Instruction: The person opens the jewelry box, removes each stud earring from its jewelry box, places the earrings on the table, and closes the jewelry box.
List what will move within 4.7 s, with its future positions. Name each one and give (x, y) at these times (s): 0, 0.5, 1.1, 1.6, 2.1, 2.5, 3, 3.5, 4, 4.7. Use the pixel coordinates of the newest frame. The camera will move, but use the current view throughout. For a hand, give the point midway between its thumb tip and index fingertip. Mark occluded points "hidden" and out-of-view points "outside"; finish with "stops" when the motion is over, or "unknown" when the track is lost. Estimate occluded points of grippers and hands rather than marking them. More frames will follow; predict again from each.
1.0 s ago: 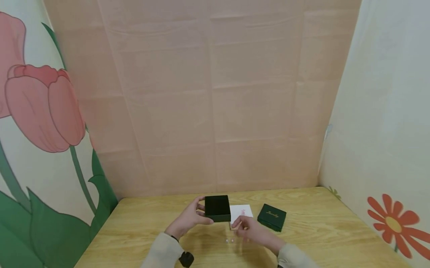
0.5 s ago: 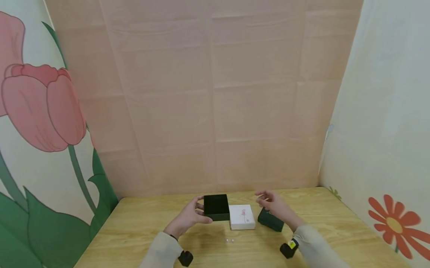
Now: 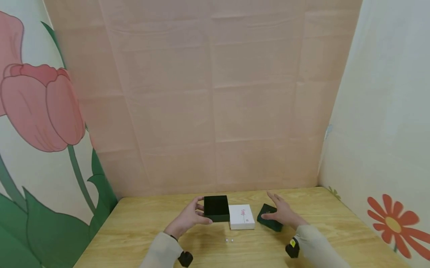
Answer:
dark green jewelry box base: (216, 208) (216, 208) (216, 209) (219, 208) (220, 214) (220, 218) stops
dark green lid with gold lettering: (269, 217) (269, 215) (265, 207) (241, 185) (222, 196) (220, 201) (220, 203) (220, 204) (222, 205) (223, 206)
right hand: (273, 205) (275, 215) (273, 207) (247, 187) (228, 197) (225, 204) (225, 205) (225, 206) stops

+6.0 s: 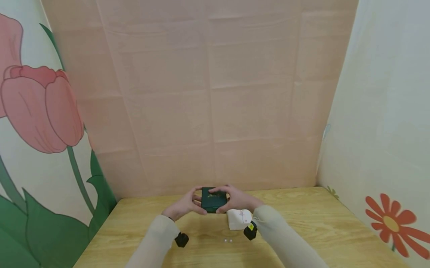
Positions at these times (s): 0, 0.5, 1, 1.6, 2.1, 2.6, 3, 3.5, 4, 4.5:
dark green jewelry box base: (213, 210) (207, 215) (206, 220) (206, 222) (206, 223) (206, 224) (205, 224) (206, 224) (209, 222) (209, 222)
dark green lid with gold lettering: (214, 199) (207, 205) (207, 211) stops
left hand: (213, 199) (208, 207) (208, 215) (207, 217) (207, 218) (207, 218) (207, 218) (206, 217) (212, 205) (235, 203)
right hand: (221, 202) (216, 209) (216, 215) (216, 217) (216, 218) (216, 218) (216, 219) (216, 215) (226, 202) (241, 189)

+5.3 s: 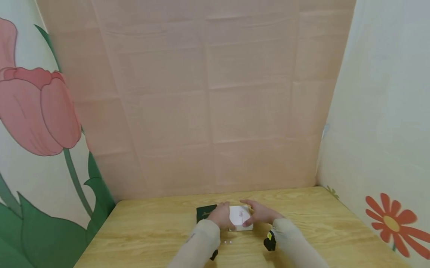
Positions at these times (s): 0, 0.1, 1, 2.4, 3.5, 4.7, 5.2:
white jewelry box base with black insert: (241, 229) (241, 229) (238, 223) (226, 215) (227, 217) (228, 219) (227, 212)
white lid with pink print: (240, 216) (240, 216) (237, 210) (225, 204) (225, 207) (226, 206) (232, 196)
left hand: (240, 216) (240, 217) (239, 211) (226, 207) (229, 210) stops
right hand: (250, 213) (251, 215) (248, 210) (237, 203) (228, 210) (228, 209) (236, 198)

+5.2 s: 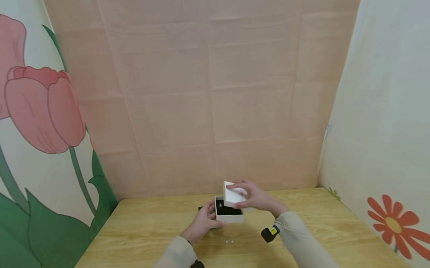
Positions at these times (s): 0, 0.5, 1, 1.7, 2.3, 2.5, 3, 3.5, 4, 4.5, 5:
white jewelry box base with black insert: (228, 211) (228, 209) (228, 209) (228, 208) (228, 208) (227, 208) (228, 208) (223, 208) (210, 223) (210, 241) (208, 245)
white lid with pink print: (234, 195) (256, 187) (256, 213) (254, 222) stops
silver star stud earring: hidden (233, 204) (233, 204) (233, 203) (232, 203) (233, 202) (232, 202) (228, 203) (216, 219) (216, 237) (214, 241)
left hand: (229, 212) (227, 212) (227, 211) (227, 210) (227, 210) (227, 210) (227, 210) (223, 211) (211, 225) (210, 241) (209, 245)
right hand: (238, 197) (260, 189) (259, 211) (258, 220) (257, 220) (256, 215) (253, 204) (251, 205) stops

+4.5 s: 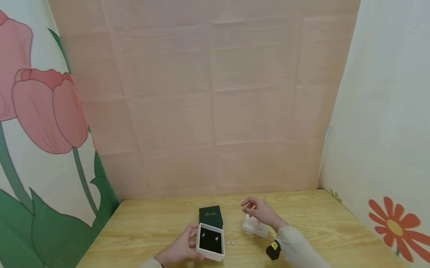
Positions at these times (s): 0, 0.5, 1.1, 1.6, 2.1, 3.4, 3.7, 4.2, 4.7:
right hand: (250, 208) (251, 208) (251, 208) (250, 210) (247, 213) (223, 238) (222, 241) stops

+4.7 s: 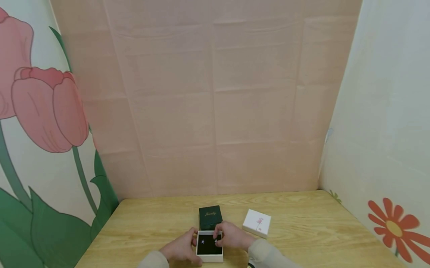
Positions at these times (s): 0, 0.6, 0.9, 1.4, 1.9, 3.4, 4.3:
silver star stud earring: (216, 240) (216, 240) (217, 240) (217, 240) (217, 239) (234, 232) (234, 238)
right hand: (223, 243) (225, 244) (225, 244) (225, 243) (225, 242) (242, 231) (243, 240)

